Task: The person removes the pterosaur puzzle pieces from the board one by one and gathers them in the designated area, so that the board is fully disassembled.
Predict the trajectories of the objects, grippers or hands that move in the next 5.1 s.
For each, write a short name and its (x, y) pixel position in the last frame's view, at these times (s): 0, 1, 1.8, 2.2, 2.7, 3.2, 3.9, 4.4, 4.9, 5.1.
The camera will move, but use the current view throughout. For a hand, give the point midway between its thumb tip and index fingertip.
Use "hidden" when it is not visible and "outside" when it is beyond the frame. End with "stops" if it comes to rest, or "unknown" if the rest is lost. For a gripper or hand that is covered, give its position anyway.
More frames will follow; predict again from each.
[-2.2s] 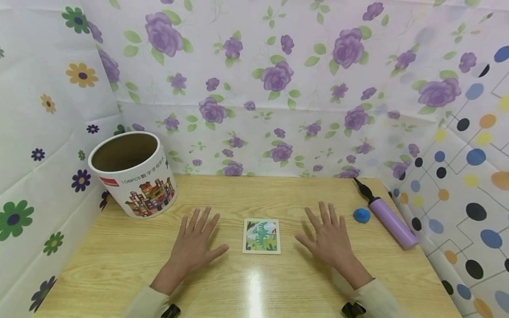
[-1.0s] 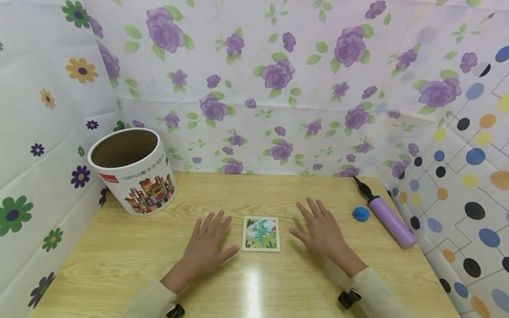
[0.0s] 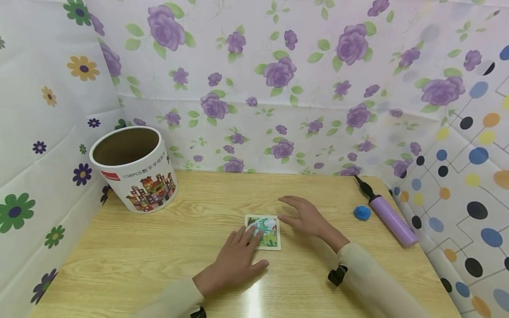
puzzle piece with dark green leaf corner: (252, 222) (252, 222) (252, 222) (252, 222) (251, 222) (251, 222) (252, 220) (253, 219) (273, 214) (283, 214)
left hand: (261, 243) (274, 244) stops
right hand: (275, 206) (261, 208) (249, 216) (248, 219) (248, 221) (248, 220) (248, 216) (251, 211) (271, 206) (279, 206)

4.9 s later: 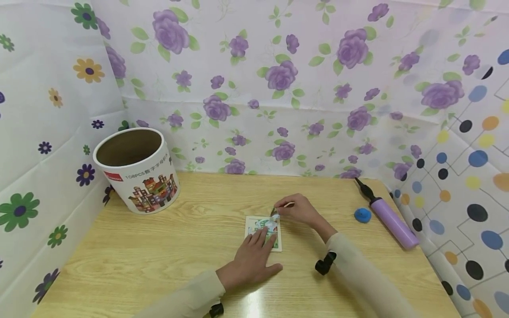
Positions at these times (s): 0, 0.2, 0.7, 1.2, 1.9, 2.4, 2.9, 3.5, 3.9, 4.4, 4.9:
puzzle piece with dark green leaf corner: (274, 216) (284, 215) (292, 218) stops
right hand: (272, 207) (280, 207) (289, 209) (289, 212) (288, 211) (280, 207) (263, 213) (253, 219) (252, 222) (255, 218) (258, 216)

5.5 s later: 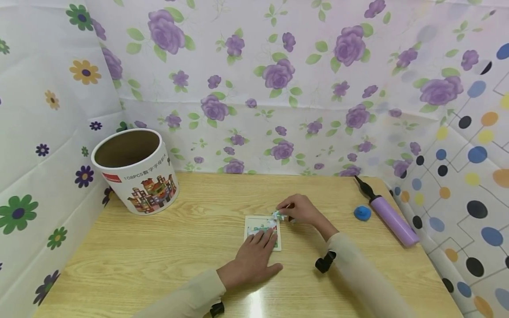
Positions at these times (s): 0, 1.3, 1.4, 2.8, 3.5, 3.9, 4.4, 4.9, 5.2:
puzzle piece with teal and white pattern: (278, 216) (306, 219) (306, 219) hidden hidden hidden hidden hidden hidden
right hand: (274, 209) (301, 212) (300, 213) (279, 211) (265, 217) (264, 220) (264, 223) (264, 221) (266, 216)

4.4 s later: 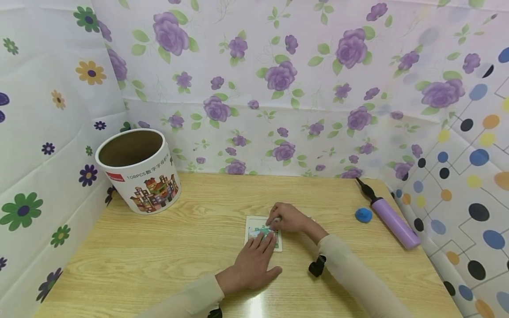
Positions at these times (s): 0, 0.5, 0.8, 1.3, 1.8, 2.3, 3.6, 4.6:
pale blue-white corner puzzle piece: (274, 223) (274, 223) (275, 222) (283, 219) (301, 217) (318, 219) (321, 221) hidden
right hand: (265, 224) (265, 222) (267, 217) (278, 212) (297, 210) (313, 212) (311, 212) (277, 213)

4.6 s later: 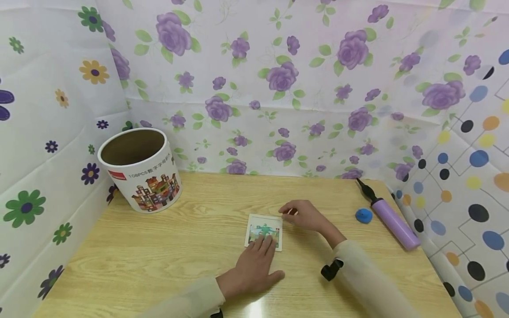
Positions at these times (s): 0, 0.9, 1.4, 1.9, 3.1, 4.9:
pale blue-white edge puzzle piece: (254, 231) (254, 231) (254, 231) (254, 233) (255, 232) (296, 232)
right hand: (278, 212) (254, 220) (249, 224) (249, 227) (249, 225) (289, 226)

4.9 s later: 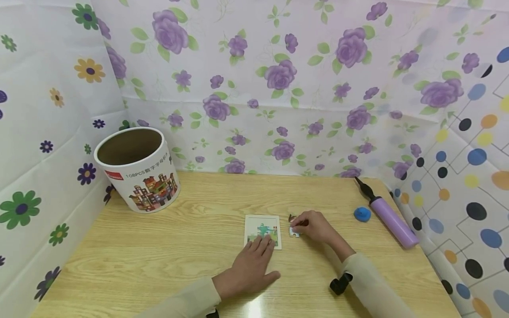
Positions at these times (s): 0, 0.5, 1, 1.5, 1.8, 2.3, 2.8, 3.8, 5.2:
teal cross-shaped puzzle piece: (263, 230) (263, 230) (263, 230) (263, 230) (263, 230) (263, 232) (263, 232) (271, 226) (308, 233)
right hand: (288, 226) (287, 227) (282, 223) (267, 222) (261, 223) (258, 223) (257, 225) (268, 215) (302, 223)

